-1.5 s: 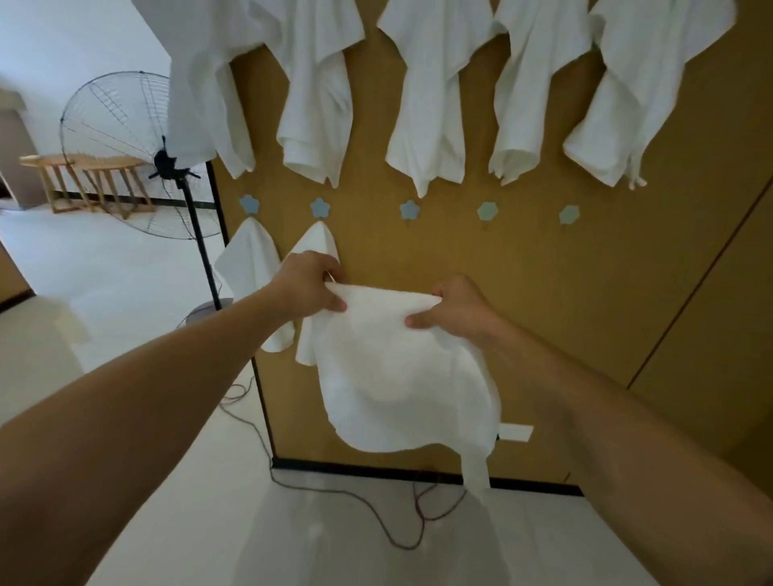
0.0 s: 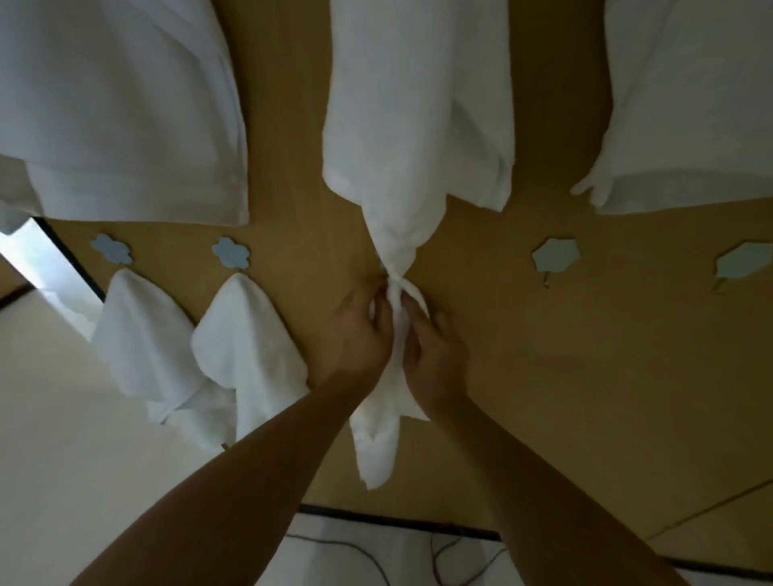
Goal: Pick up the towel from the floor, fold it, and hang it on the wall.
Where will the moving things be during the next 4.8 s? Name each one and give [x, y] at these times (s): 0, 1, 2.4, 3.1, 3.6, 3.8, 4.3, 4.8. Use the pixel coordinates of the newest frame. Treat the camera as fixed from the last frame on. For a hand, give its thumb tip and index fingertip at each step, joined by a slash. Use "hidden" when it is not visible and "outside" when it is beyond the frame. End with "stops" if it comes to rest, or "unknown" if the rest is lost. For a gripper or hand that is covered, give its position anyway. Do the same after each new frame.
left hand: [381, 288]/[390, 278] [341, 359]/[358, 318] unknown
right hand: [408, 326]/[408, 296] [375, 431]/[426, 384] unknown

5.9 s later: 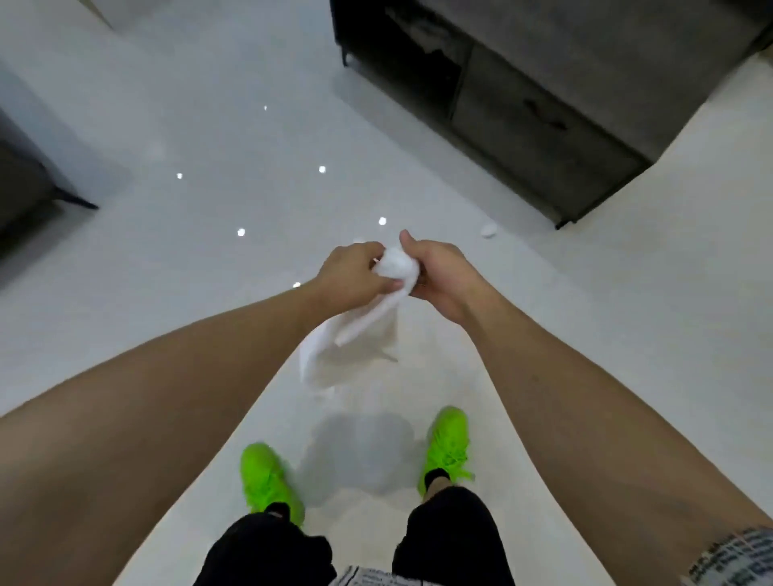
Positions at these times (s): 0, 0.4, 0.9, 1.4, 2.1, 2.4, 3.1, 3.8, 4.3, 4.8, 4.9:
white towel: [368, 308] [659, 98] outside outside outside outside outside outside outside outside outside
left hand: [400, 284]/[388, 274] outside outside outside outside outside outside outside outside outside outside
right hand: [398, 238]/[390, 257] outside outside outside outside outside outside outside outside outside outside

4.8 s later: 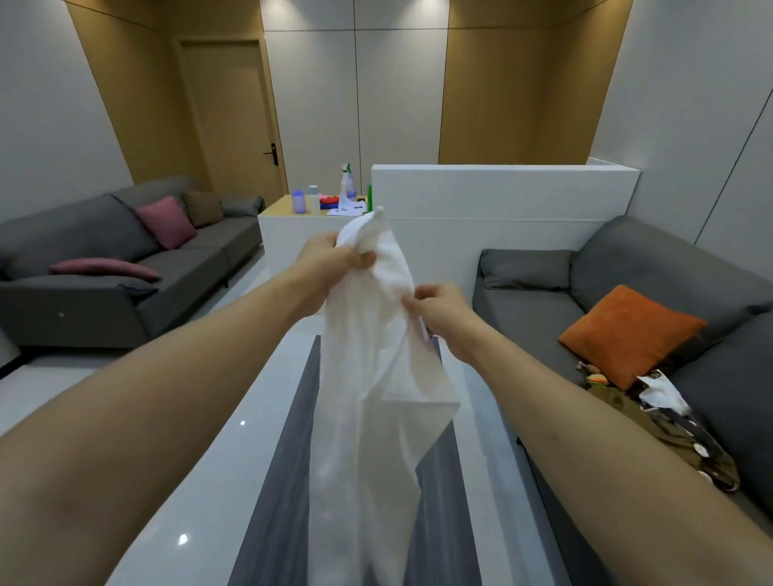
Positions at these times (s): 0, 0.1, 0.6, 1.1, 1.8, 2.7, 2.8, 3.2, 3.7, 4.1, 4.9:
white towel: [372, 393] [378, 380] [340, 335] [330, 276] [321, 372] outside [336, 567] [341, 527] [352, 549] outside outside
left hand: [375, 258]/[370, 247] [365, 256]/[359, 248] [288, 248]/[285, 245] [285, 208]/[286, 206] [243, 354]/[245, 352] outside [260, 568]/[256, 580] [287, 480]/[282, 478] outside outside outside
right hand: [405, 300]/[402, 312] [416, 280]/[413, 298] [411, 293]/[409, 293] [404, 219]/[403, 221] [415, 353]/[412, 352] outside [419, 553]/[423, 566] [404, 463]/[413, 461] outside outside outside

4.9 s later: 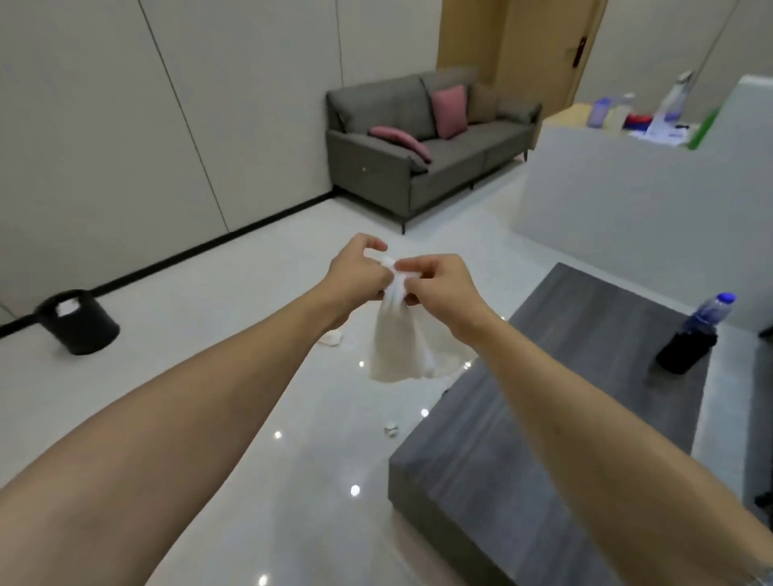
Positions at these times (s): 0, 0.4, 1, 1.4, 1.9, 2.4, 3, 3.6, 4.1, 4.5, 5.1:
white towel: [401, 336] [117, 373] outside outside hidden hidden hidden hidden hidden hidden hidden
left hand: [387, 283]/[389, 251] [65, 282]/[71, 238] outside unknown
right hand: [411, 288]/[396, 265] [83, 263]/[93, 265] outside outside unknown

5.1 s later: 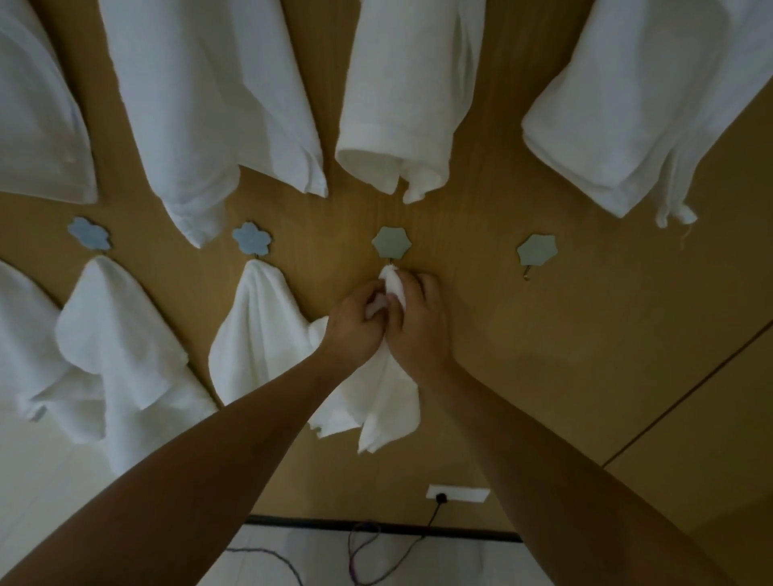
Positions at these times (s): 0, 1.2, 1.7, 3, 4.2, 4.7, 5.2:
white towel: [379, 389] [389, 353] [389, 353] hidden hidden hidden hidden
left hand: [382, 302]/[391, 292] [341, 453]/[324, 408] outside unknown
right hand: [393, 293]/[398, 274] [368, 453]/[377, 425] outside unknown

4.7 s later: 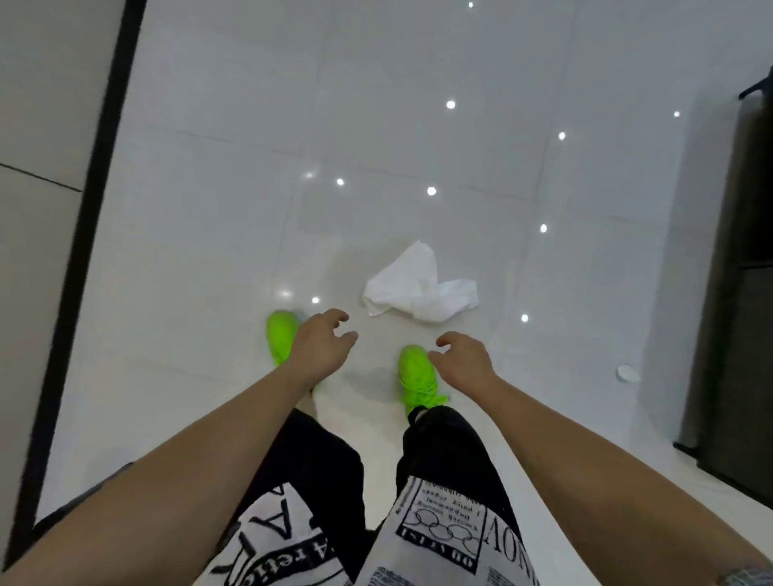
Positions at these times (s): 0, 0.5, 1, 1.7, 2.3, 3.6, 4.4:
white towel: [418, 289] [418, 289] [416, 286] [402, 295] outside outside outside
left hand: [355, 335]/[347, 319] [362, 285]/[359, 280] [371, 284]/[370, 279] [390, 291]/[401, 276] outside unknown
right hand: [429, 354]/[436, 344] [392, 305]/[401, 297] [388, 312]/[390, 310] [417, 298]/[422, 308] outside unknown

